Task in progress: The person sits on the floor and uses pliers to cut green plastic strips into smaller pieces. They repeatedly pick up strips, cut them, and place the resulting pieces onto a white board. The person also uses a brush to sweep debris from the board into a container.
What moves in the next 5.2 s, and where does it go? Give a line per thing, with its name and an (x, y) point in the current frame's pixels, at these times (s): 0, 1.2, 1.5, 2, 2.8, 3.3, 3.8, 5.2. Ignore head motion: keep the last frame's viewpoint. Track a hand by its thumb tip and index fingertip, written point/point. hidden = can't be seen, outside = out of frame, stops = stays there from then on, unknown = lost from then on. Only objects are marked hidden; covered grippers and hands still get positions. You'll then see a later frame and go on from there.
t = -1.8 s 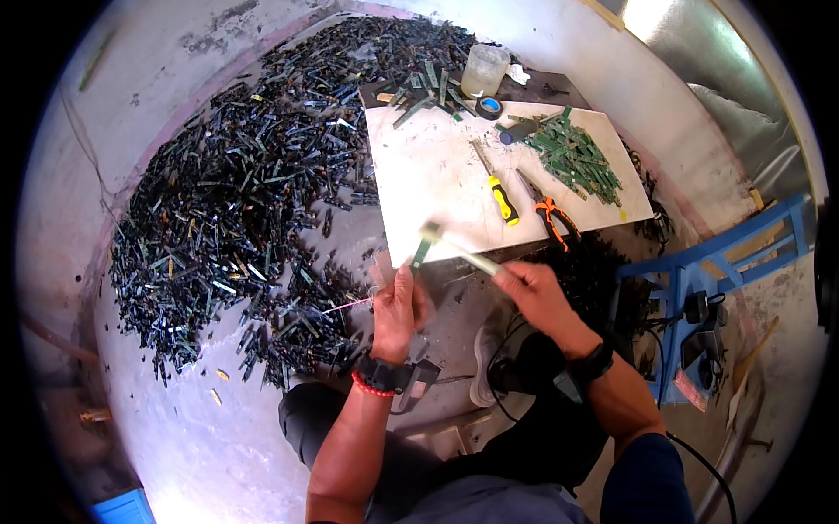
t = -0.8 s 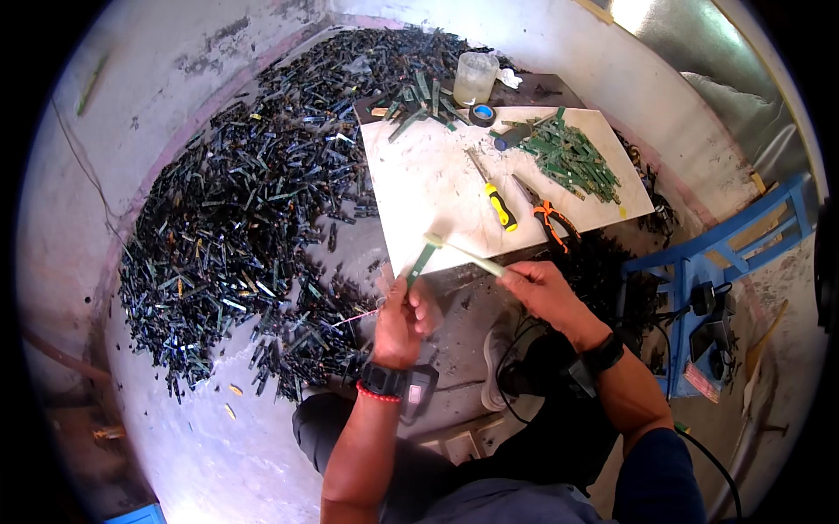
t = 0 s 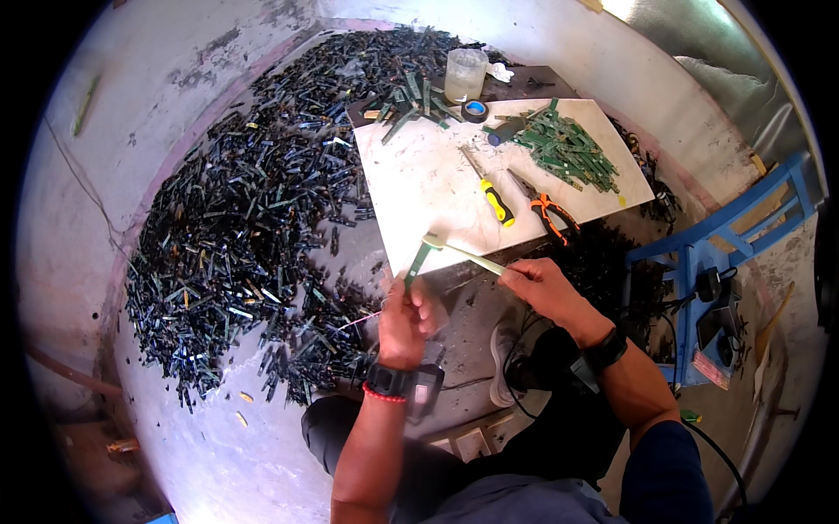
pale green toothbrush: (471, 257) (465, 258) (481, 249) (483, 258) (425, 262) (428, 208) (419, 207) (444, 268)
green circuit board strip: (418, 262) (425, 265) (437, 260) (431, 258) (443, 282) (445, 264) (435, 252) (412, 257)
left hand: (397, 279)/(415, 301) (404, 281)/(414, 302) (411, 284)/(419, 306) (411, 281)/(421, 304) (429, 287)/(434, 314) (405, 282)/(431, 313) (422, 281)/(443, 314) (403, 282)/(419, 311)
right hand: (504, 280)/(505, 287) (505, 280)/(504, 292) (515, 275)/(515, 284) (519, 275)/(520, 279) (457, 286)/(456, 270) (440, 254)/(439, 271) (432, 246)/(424, 262) (487, 269)/(490, 277)

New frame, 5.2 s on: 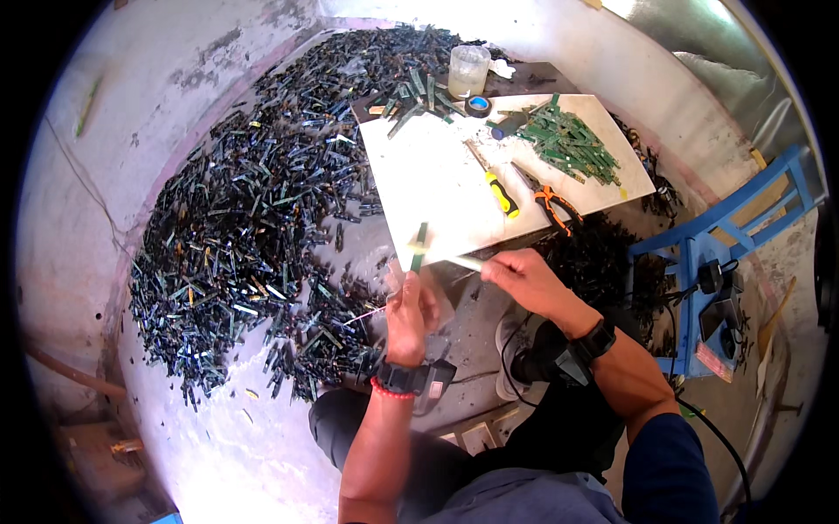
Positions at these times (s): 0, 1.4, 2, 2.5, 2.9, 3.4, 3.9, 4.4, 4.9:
pale green toothbrush: (451, 258) (481, 240) (490, 230) (489, 235) (509, 126) (495, 63) (479, 61) stops
green circuit board strip: (418, 249) (435, 251) (435, 247) (432, 248) (436, 249) (441, 247) (449, 258) hidden hidden
left hand: (410, 273)/(426, 303) (422, 275)/(427, 295) (422, 274)/(431, 295) (421, 274)/(429, 296) (419, 277)/(427, 300) (424, 275)/(432, 297) (433, 280)/(440, 303) (450, 290)/(456, 318) (470, 306)/(462, 323)
right hand: (492, 260)/(495, 268) (508, 257)/(511, 269) (516, 248)/(521, 256) (522, 246)/(527, 256) (543, 155)/(530, 155) (512, 53)/(503, 62) (474, 220)/(472, 235) (570, 157)/(561, 162) (601, 160)/(590, 167)

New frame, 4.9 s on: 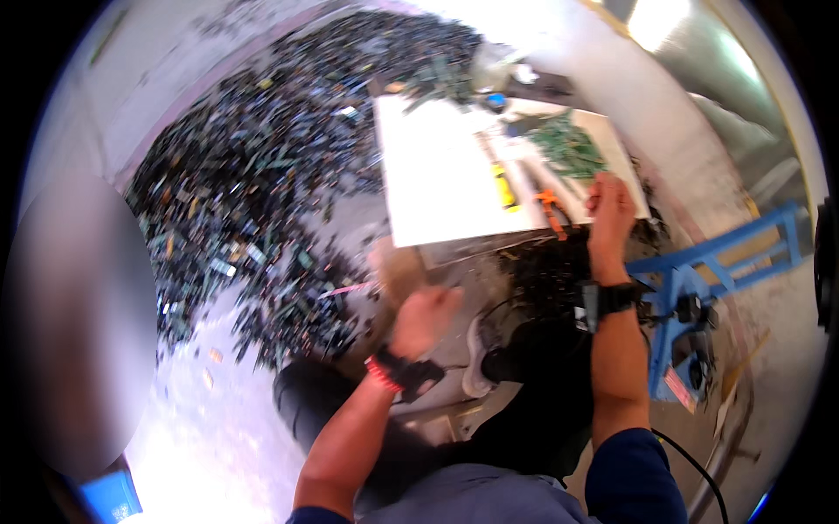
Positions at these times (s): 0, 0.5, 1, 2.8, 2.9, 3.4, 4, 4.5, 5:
black-coated circuit strip: hidden hidden hidden (417, 335) (421, 340) (429, 358) (439, 361) (439, 368) (429, 364)
left hand: (458, 293)/(446, 309) (471, 334)/(455, 340) (463, 365)/(448, 369) (375, 332)/(388, 347) (377, 337)/(390, 351) (387, 343)/(421, 363) (404, 352)/(426, 368) (420, 362)/(433, 372) (416, 359)/(434, 368)
right hand: (607, 176)/(595, 181) (434, 284)/(443, 296) (382, 335)/(378, 327) (455, 355)/(452, 349) (457, 358)/(455, 352) (461, 373)/(462, 370) (466, 358)/(469, 352) (458, 354)/(463, 350) (446, 357)/(438, 357)

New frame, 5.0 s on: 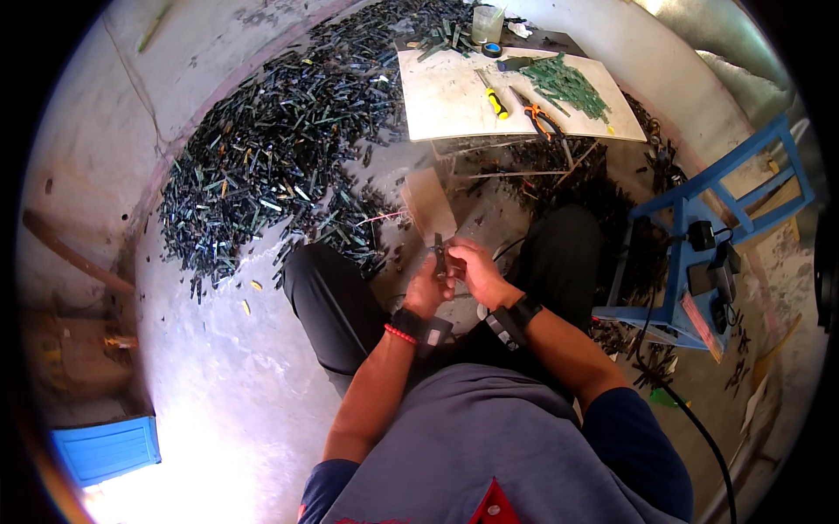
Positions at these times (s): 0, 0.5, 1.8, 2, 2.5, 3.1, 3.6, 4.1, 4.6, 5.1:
orange and black pliers: (532, 113) (532, 113) (532, 113) (532, 113) (533, 113) (531, 212) (467, 291) (461, 287) stops
left hand: (429, 253)/(446, 265) (431, 252)/(454, 274) (423, 250)/(442, 277) (421, 250)/(440, 278) (415, 253)/(433, 281) (425, 247)/(441, 275) (421, 245)/(440, 272) (425, 243)/(443, 264) (429, 245)/(445, 272) (433, 247)/(447, 279)
right hand: (454, 247)/(448, 249) (449, 251)/(440, 250) (490, 204)/(487, 201) (536, 153)/(540, 147) (534, 126)/(550, 122) (546, 229)/(516, 221) (477, 313)/(456, 312) (470, 307)/(442, 301) (471, 294)/(450, 303) (474, 290)/(452, 299)

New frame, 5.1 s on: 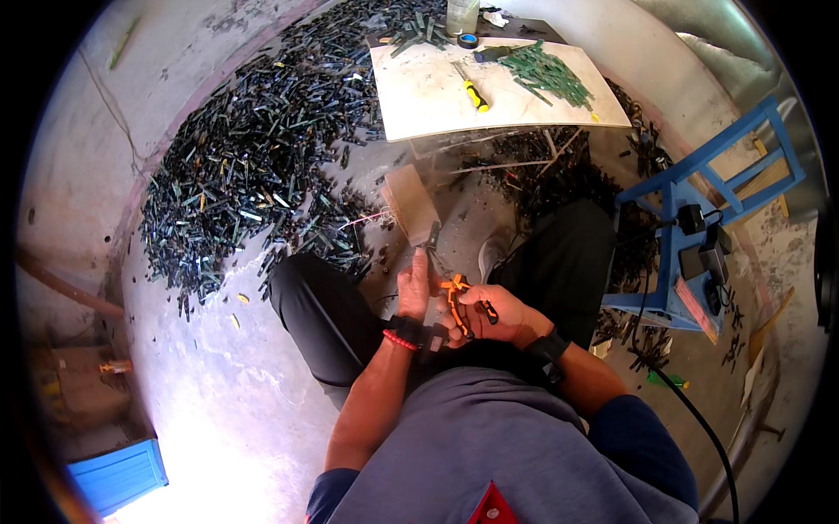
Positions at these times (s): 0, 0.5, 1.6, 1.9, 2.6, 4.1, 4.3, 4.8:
left hand: (418, 249)/(435, 281) (421, 251)/(435, 284) (411, 249)/(428, 280) (410, 246)/(430, 277) (405, 246)/(426, 277) (402, 247)/(420, 276) (413, 249)/(426, 281) (401, 248)/(417, 280)
right hand: (464, 293)/(442, 303) (461, 299)/(453, 310) (464, 301)/(464, 295) (468, 304)/(449, 310) (468, 306)/(446, 313) (464, 312)/(449, 312) (475, 296)/(480, 287) (460, 312)/(454, 312)

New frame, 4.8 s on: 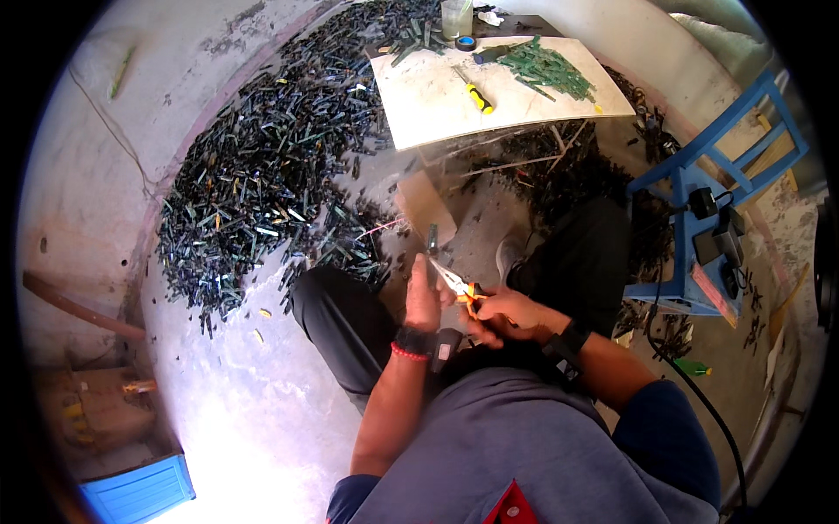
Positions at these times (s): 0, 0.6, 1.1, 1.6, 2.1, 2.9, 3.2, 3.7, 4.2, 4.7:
orange and black pliers: (468, 293) (472, 298) (470, 291) (478, 274) (471, 296) (466, 297) (481, 279) (473, 286) (471, 290) (485, 276)
black-coated circuit strip: (431, 248) (436, 249) (435, 247) (436, 249) (433, 247) (430, 245) (443, 249) (442, 249) (443, 251) (446, 256)
right hand: (480, 313)/(474, 314) (488, 313)/(470, 320) (480, 308)/(469, 312) (491, 293)/(496, 278) (483, 316)/(467, 320) (482, 312)/(464, 317) (494, 297)/(499, 289) (479, 311)/(476, 315) (471, 303)/(469, 318) (494, 293)/(500, 283)

